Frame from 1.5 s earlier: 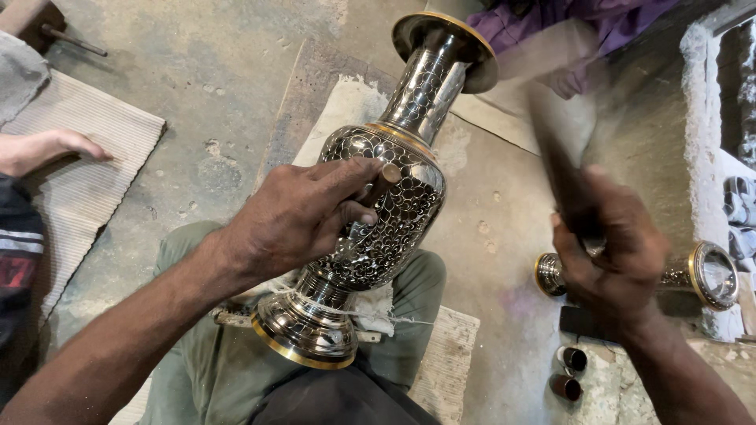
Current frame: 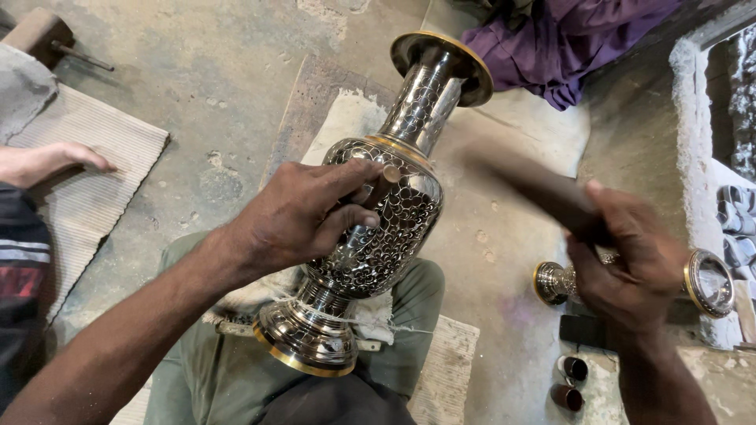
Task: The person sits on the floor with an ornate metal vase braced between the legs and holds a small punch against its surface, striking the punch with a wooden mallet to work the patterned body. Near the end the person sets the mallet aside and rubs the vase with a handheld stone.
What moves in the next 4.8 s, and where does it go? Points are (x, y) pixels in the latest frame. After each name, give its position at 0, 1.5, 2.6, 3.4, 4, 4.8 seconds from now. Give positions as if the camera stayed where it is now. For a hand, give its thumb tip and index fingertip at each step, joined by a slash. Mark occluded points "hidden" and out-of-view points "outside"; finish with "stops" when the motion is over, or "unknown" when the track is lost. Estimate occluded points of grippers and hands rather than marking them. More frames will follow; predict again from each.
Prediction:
wooden mallet stick: (543, 191) (513, 210) (647, 192) (511, 212) (501, 306) (679, 364)
small metal punch: (382, 187) (416, 192) (416, 190) (411, 186) (419, 235) (440, 249)
left hand: (372, 218)/(384, 173) (387, 210)/(429, 179) (392, 206)/(425, 173) (391, 194)/(421, 173) (383, 221)/(427, 230) (411, 253)/(460, 245)
right hand: (572, 230)/(590, 186) (555, 251)/(567, 220) (557, 250)/(584, 226) (571, 257)/(584, 228) (402, 300)/(408, 286) (547, 308)/(567, 301)

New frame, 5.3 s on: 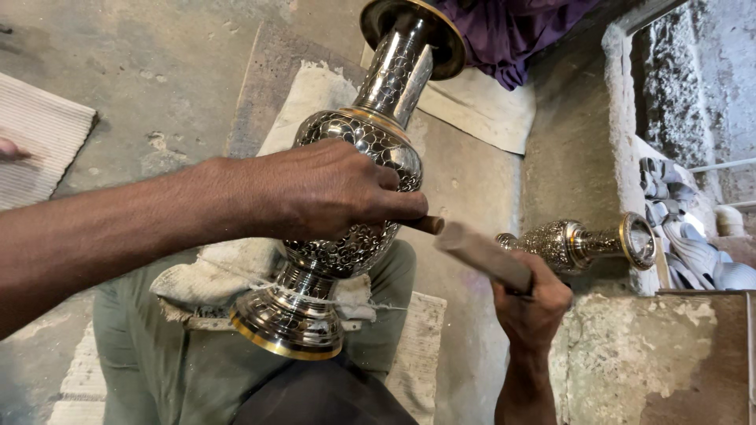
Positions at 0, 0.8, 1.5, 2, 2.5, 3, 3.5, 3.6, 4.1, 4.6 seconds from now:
wooden mallet stick: (487, 257) (486, 255) (592, 309) (506, 254) (595, 277) (477, 241) (546, 263) (482, 244) (525, 279) (475, 244)
small metal punch: (419, 222) (423, 228) (413, 234) (401, 212) (393, 220) (388, 222) (394, 221) (392, 220) (394, 221) (394, 209)
left hand: (391, 226)/(424, 210) (392, 223)/(436, 209) (392, 240)/(422, 224) (370, 223)/(412, 204) (339, 218)/(408, 210) (342, 205)/(395, 203) (358, 216)/(408, 213) (357, 214)/(399, 208) (364, 218)/(406, 215) (360, 200)/(404, 197)
right hand: (489, 268)/(503, 259) (477, 265)/(491, 257) (500, 260)/(514, 260) (501, 256)/(518, 244) (518, 238)/(535, 231) (509, 240)/(518, 230) (516, 242)/(534, 230) (517, 244)/(527, 233) (505, 260)/(522, 239) (512, 255)/(522, 229)

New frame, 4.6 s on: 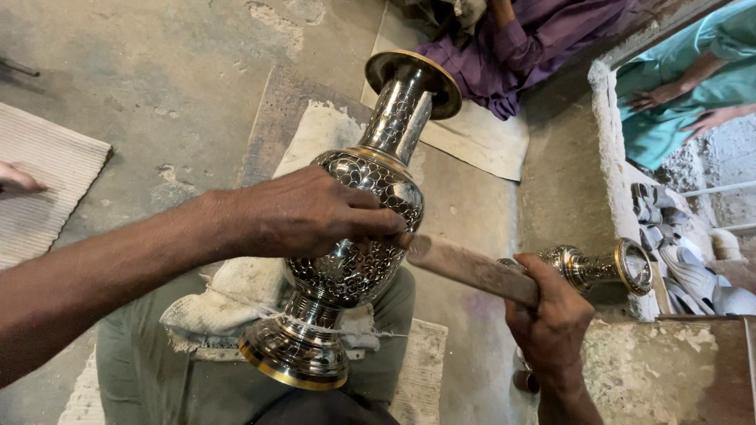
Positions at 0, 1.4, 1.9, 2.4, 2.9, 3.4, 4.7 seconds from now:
wooden mallet stick: (475, 270) (546, 134) (476, 178) (491, 174) (471, 182) (498, 162) (530, 122)
small metal punch: (396, 238) (366, 188) (363, 183) (368, 182) (363, 183) (356, 166) (375, 175)
left hand: (363, 229)/(405, 227) (355, 213)/(372, 175) (352, 210)/(374, 175) (358, 209)/(380, 167) (356, 211)/(365, 182) (361, 195)/(370, 156) (361, 208)/(386, 163)
right hand: (511, 281)/(520, 256) (522, 213)/(548, 174) (544, 215)/(547, 172) (541, 214)/(547, 169) (543, 218)/(543, 176) (542, 218)/(554, 169) (525, 204)/(536, 164)

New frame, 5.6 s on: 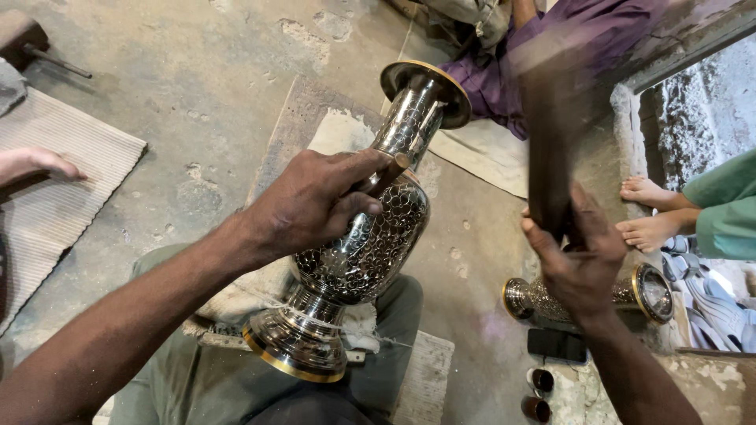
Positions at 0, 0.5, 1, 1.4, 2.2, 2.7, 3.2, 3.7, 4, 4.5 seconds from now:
wooden mallet stick: (549, 142) (523, 176) (472, 188) (565, 161) (475, 212) (550, 227) (493, 224) (496, 230) (509, 241) (485, 228)
small metal punch: (387, 175) (390, 179) (379, 181) (390, 187) (381, 196) (411, 201) (404, 203) (405, 203) (407, 205) (402, 200)
left hand: (379, 204)/(398, 164) (379, 211)/(407, 167) (373, 209)/(397, 172) (372, 216)/(405, 174) (363, 211)/(386, 187) (386, 218)/(423, 191) (380, 226)/(413, 194) (381, 218)/(421, 196) (380, 218)/(421, 198) (381, 214)/(416, 186)
right hand: (532, 221)/(563, 172) (526, 223)/(541, 185) (523, 230)/(528, 191) (528, 223)/(547, 198) (534, 248)/(545, 215) (512, 268)/(543, 247) (518, 269)/(536, 239) (521, 268)/(545, 239) (521, 275)/(543, 241) (527, 273)/(545, 241)

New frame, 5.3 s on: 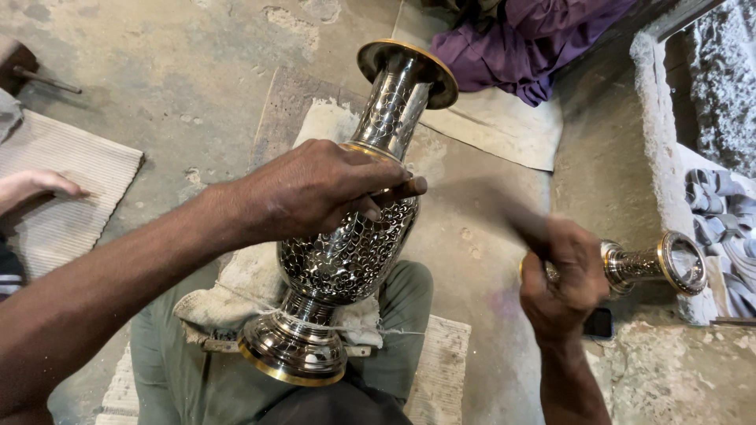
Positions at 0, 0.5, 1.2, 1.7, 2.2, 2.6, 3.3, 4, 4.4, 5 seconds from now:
wooden mallet stick: (508, 215) (573, 192) (541, 189) (481, 193) (510, 199) (512, 201) (551, 231) (560, 206) (564, 207) (515, 223)
small metal punch: (403, 190) (390, 180) (392, 179) (391, 179) (390, 184) (386, 184) (315, 150) (398, 184) (402, 184) (404, 186)
left hand: (373, 201)/(419, 181) (378, 203)/(409, 169) (380, 202)/(409, 169) (373, 196)/(401, 172) (370, 194)/(405, 174) (364, 198)/(399, 170) (336, 176)/(335, 157) (383, 206)/(415, 177) stops
right hand: (535, 251)/(552, 217) (545, 233)/(577, 207) (527, 230)/(558, 202) (530, 231)/(545, 203) (528, 236)/(550, 204) (532, 236)/(552, 205) (488, 265)/(517, 247) (528, 258)/(565, 218) (543, 251)/(586, 208) (534, 263)/(568, 231)

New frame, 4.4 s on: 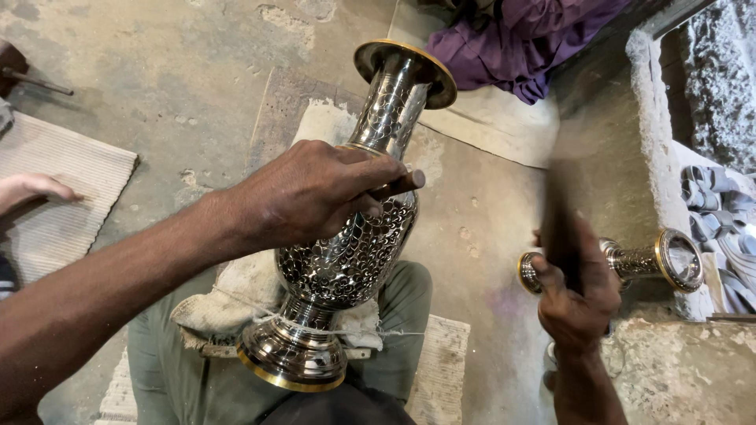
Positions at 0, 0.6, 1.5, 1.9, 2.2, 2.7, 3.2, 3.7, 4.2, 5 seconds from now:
wooden mallet stick: (562, 207) (513, 222) (585, 214) (497, 219) (540, 231) (593, 224) (489, 223) (501, 220) (527, 232) (572, 190)
left hand: (383, 209)/(416, 176) (381, 208)/(412, 177) (361, 197)/(412, 185) (362, 201)/(407, 188) (371, 193)/(411, 185) (366, 200)/(410, 187) (362, 193)/(403, 189) (365, 195)/(398, 188) (370, 194)/(400, 182) (383, 195)/(410, 165)
right hand: (541, 250)/(584, 208) (532, 262)/(566, 230) (534, 260)/(571, 220) (536, 258)/(562, 230) (536, 262)/(585, 232) (539, 261)/(576, 225) (522, 263)/(550, 238) (534, 263)/(562, 239) (544, 262)/(584, 238) (539, 250)/(579, 211)

